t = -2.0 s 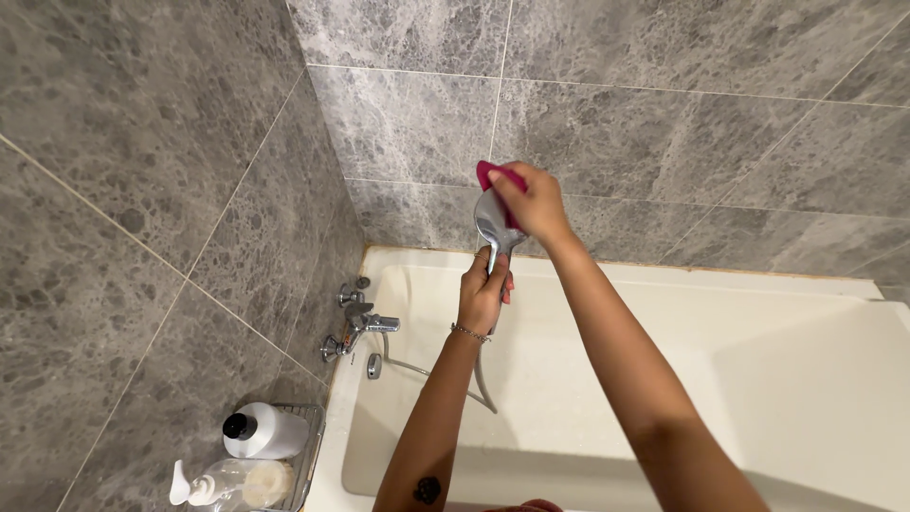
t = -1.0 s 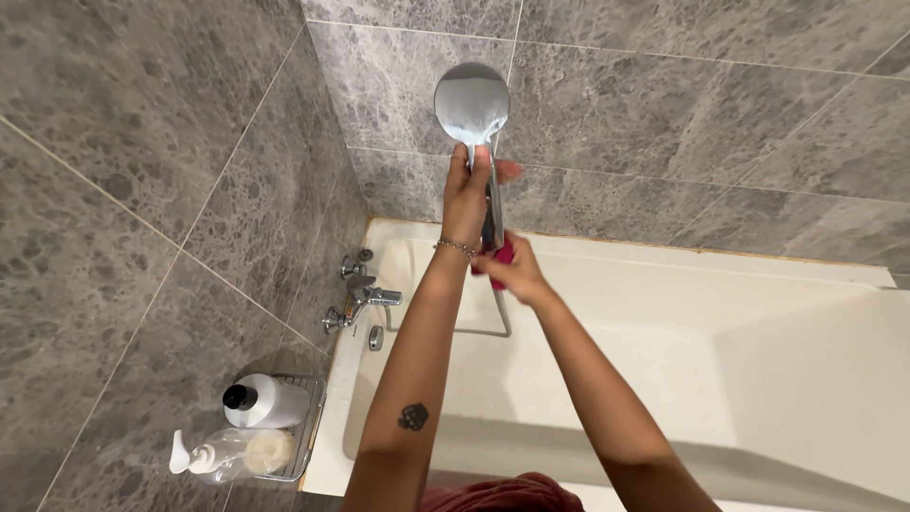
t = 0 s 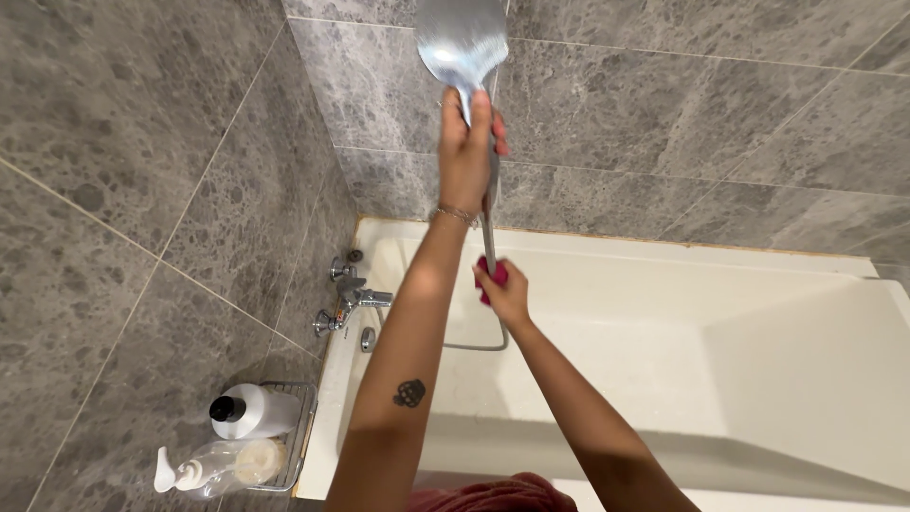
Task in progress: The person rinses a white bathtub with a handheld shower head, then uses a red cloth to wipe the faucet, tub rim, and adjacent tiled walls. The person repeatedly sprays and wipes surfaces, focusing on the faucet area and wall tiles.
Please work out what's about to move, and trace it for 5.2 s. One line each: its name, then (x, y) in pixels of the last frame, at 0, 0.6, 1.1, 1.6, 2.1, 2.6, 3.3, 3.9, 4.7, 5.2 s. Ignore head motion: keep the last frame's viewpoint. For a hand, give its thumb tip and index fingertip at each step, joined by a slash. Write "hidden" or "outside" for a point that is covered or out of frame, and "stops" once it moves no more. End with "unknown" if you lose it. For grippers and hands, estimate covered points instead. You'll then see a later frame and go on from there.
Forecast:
chrome handheld shower head: (464, 50) (468, 54) (486, 64) (484, 89) (472, 97) (503, 217) (510, 201) (456, 159) (440, 134) (452, 226)
red cloth: (491, 277) (495, 272) (493, 286) (494, 255) (517, 302) (485, 155) (510, 158) (473, 254) (478, 296) (473, 276)
left hand: (483, 93)/(488, 98) (487, 92)/(491, 96) (498, 101)/(503, 107) (495, 118)/(500, 128) (482, 132)/(492, 140) (506, 216)/(510, 189) (508, 237)/(513, 234) (468, 185)/(471, 191) (451, 167)/(463, 177) (458, 243)/(467, 247)
right hand: (477, 269)/(483, 273) (480, 264)/(486, 265) (477, 278)/(485, 285) (479, 242)/(484, 247) (504, 293)/(509, 288) (489, 149)/(482, 112) (524, 124)/(506, 137) (494, 223)/(474, 225) (473, 293)/(480, 291) (496, 257)/(483, 262)

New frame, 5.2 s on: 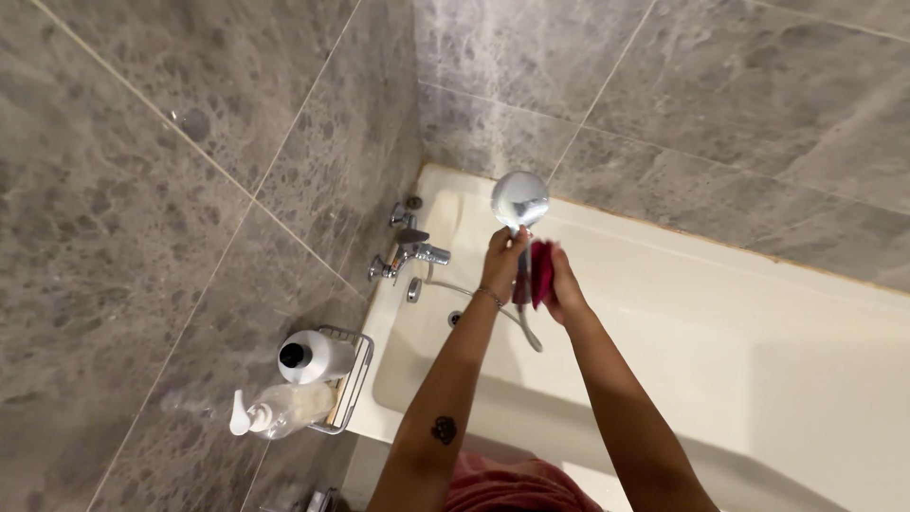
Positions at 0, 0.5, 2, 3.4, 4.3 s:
chrome handheld shower head: (519, 208) (521, 220) (488, 227) (493, 237) (499, 241)
red cloth: (540, 272) (500, 243) (376, 338) (363, 361) (363, 361)
left hand: (523, 228)/(529, 233) (505, 234)/(507, 240) (393, 330)/(389, 340) (441, 234)/(415, 228) (442, 260)/(432, 269)
right hand: (557, 250)/(539, 250) (517, 233)/(510, 252) (496, 223)/(481, 248) (497, 233)/(487, 258) (503, 238)/(493, 263)

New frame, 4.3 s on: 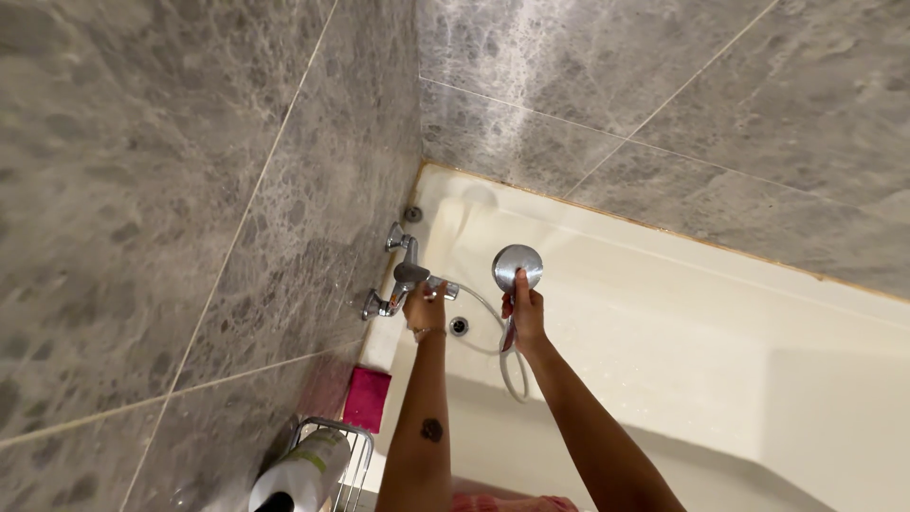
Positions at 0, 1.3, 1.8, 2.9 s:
chrome handheld shower head: (518, 274) (672, 330) (736, 285) (629, 357)
left hand: (443, 285)/(431, 294) (557, 198)/(587, 186) (673, 335)/(665, 310) (609, 396)/(602, 423)
right hand: (524, 272)/(509, 300) (708, 331)/(643, 367) (773, 290)/(734, 276) (630, 272)/(592, 272)

